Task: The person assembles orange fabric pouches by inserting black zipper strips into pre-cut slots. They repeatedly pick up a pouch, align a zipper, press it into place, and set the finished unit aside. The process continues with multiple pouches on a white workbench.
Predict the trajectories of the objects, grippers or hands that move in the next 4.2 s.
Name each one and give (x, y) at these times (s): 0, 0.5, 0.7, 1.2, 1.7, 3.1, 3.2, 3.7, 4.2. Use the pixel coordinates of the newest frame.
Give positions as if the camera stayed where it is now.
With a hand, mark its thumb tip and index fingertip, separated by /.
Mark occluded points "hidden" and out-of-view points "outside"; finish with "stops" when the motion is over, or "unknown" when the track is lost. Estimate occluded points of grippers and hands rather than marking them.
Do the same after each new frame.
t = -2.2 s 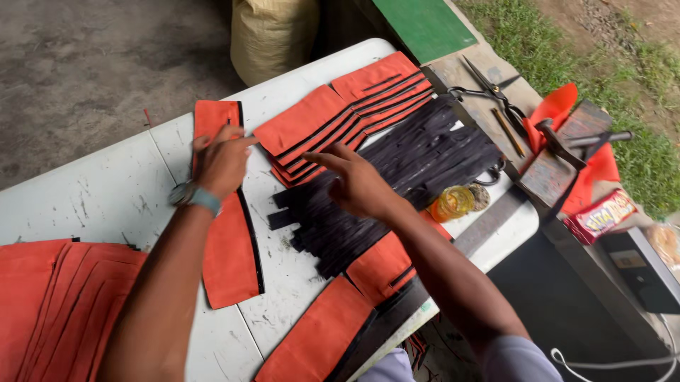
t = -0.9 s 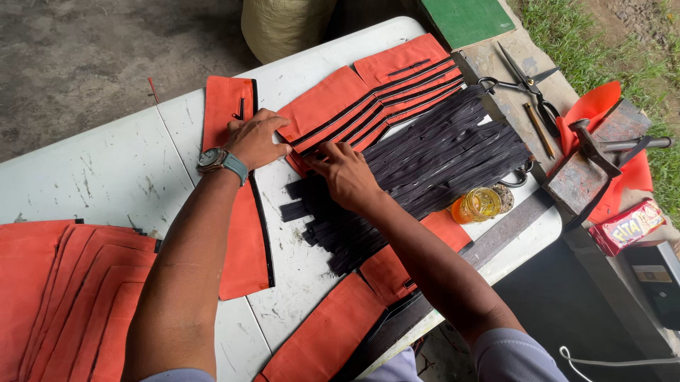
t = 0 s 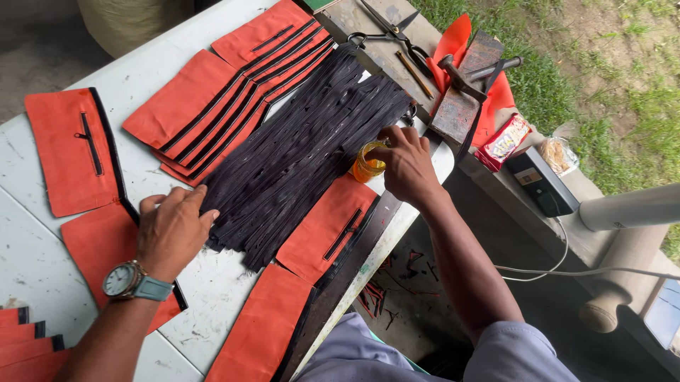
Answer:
left hand: (218, 213)/(203, 186) (217, 199)/(209, 201) (209, 192)/(177, 170) (212, 194)/(170, 157) (213, 198)/(168, 157) (223, 215)/(220, 204) (223, 214)/(219, 204) (228, 221)/(225, 193) (205, 177)/(182, 154)
right hand: (394, 164)/(366, 157) (413, 182)/(387, 168) (369, 187)/(339, 167) (219, 166)/(179, 151) (216, 173)/(187, 167) (248, 180)/(207, 157) (249, 179)/(206, 154) (386, 174)/(380, 159) (384, 177)/(379, 164)

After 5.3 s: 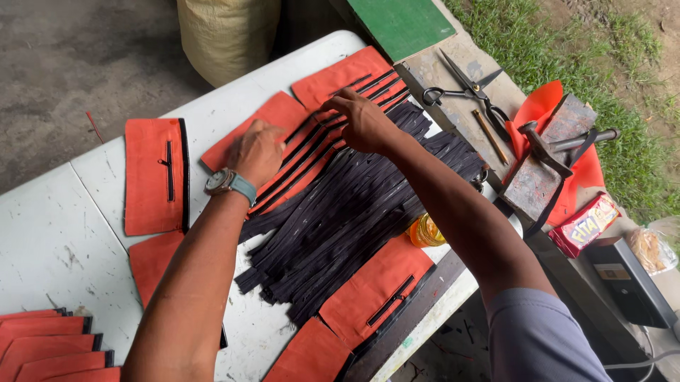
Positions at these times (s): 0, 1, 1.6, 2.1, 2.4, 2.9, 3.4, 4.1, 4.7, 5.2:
fanned stack of orange pouch panels: (306, 123) (310, 120) (309, 121) (309, 121) (307, 116) (306, 113) (301, 111) stops
left hand: (281, 144)/(283, 134) (296, 149)/(270, 125) (297, 159)/(263, 112) (280, 169)/(266, 138) (300, 157)/(306, 146) (290, 165)/(311, 149) (304, 147)/(306, 140) (311, 147)/(300, 136) (312, 154)/(303, 134) (314, 154)/(306, 134)
right hand: (332, 134)/(320, 110) (374, 135)/(341, 117) (441, 265)/(437, 233) (452, 277)/(438, 232) (465, 257)/(443, 221) (350, 139)/(318, 126) (362, 150)/(329, 137) (362, 161)/(327, 148) (373, 174)/(336, 143) (361, 162)/(338, 151)

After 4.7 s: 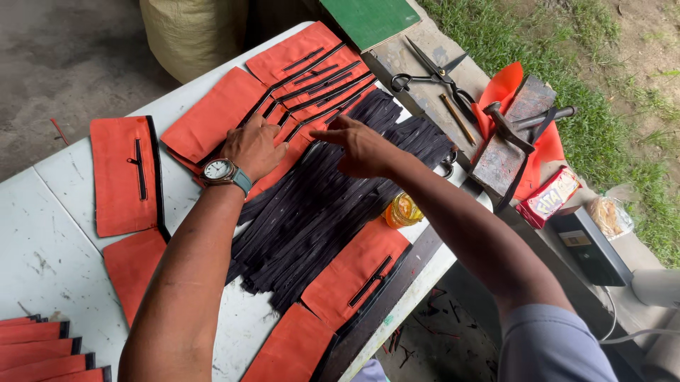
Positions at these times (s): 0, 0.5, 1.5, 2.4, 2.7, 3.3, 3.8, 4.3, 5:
left hand: (288, 146)/(279, 128) (290, 146)/(281, 127) (279, 160)/(270, 135) (282, 170)/(270, 143) (283, 170)/(271, 142) (282, 169)/(270, 141) (280, 169)/(269, 143) stops
right hand: (350, 162)/(311, 134) (338, 152)/(314, 142) (424, 227)/(413, 214) (344, 66)/(326, 43) (357, 52)/(338, 42) (376, 77)/(348, 72) (435, 157)/(407, 135) (435, 223)/(402, 215) (467, 154)/(439, 130)

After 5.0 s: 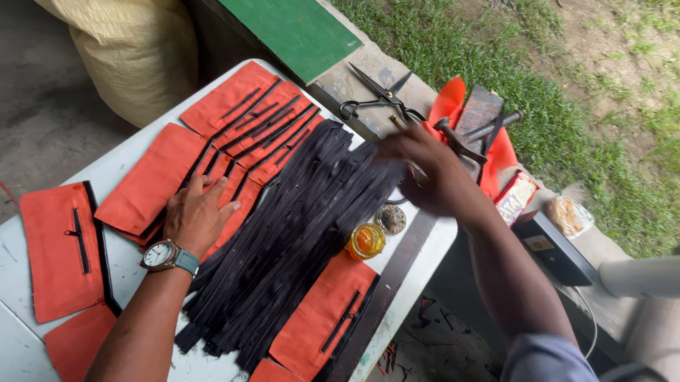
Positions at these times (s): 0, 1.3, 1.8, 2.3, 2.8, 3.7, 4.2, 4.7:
left hand: (237, 205)/(222, 182) (239, 212)/(222, 185) (237, 211)/(221, 185) (224, 186)/(215, 181) (182, 191)/(186, 172) (287, 129)/(291, 120) (286, 141)/(289, 131) (292, 141)/(285, 123)
right hand: (415, 180)/(382, 161) (331, 108)/(313, 107) (330, 121)/(323, 117) (384, 261)/(374, 240) (388, 258)/(375, 248) (340, 122)/(319, 100) (340, 123)/(323, 105) (348, 137)/(326, 106)

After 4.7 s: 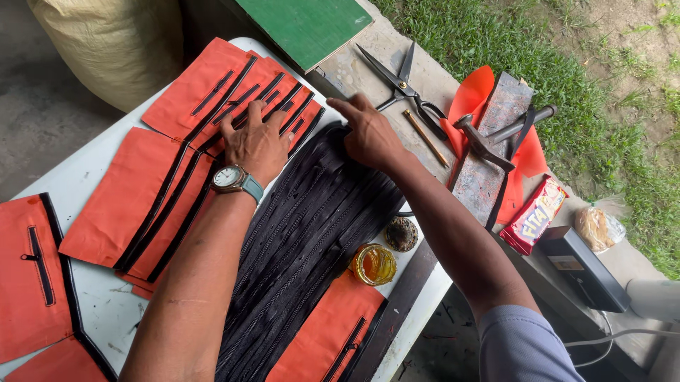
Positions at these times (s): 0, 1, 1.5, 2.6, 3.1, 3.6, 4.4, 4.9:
fanned stack of orange pouch panels: (195, 152) outside stops
orange pouch panel with black zipper: (326, 334) (326, 334) (326, 334) (326, 334) (326, 334) (285, 369) outside outside
left hand: (289, 135)/(281, 113) (292, 126)/(277, 86) (142, 273)/(133, 236) outside outside outside outside outside
right hand: (354, 131)/(329, 95) (375, 86)/(361, 24) (413, 138)/(466, 75) (414, 235)/(370, 231) (437, 261)/(395, 255) (415, 368)/(395, 287) outside/(364, 324) outside

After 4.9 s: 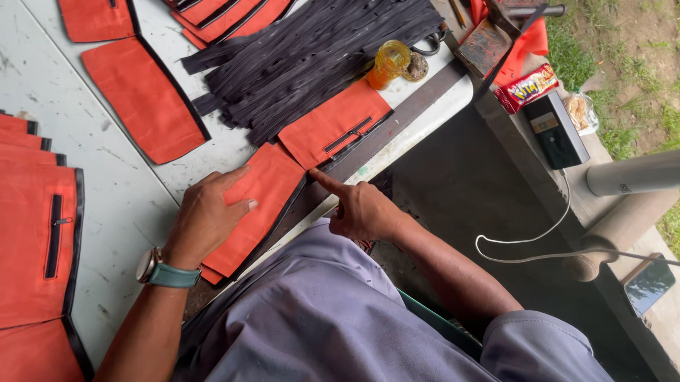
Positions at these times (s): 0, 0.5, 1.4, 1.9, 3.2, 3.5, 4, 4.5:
left hand: (252, 203)/(244, 165) (254, 197)/(244, 158) (252, 193)/(245, 153) (252, 188)/(246, 150) (253, 190)/(245, 154) stops
right hand: (340, 221)/(315, 165) (325, 251)/(289, 198) (381, 90)/(380, 51) (301, 268)/(263, 211) (406, 83)/(384, 49) (422, 63)/(388, 58) (425, 60)/(386, 55) (442, 81)/(404, 68)

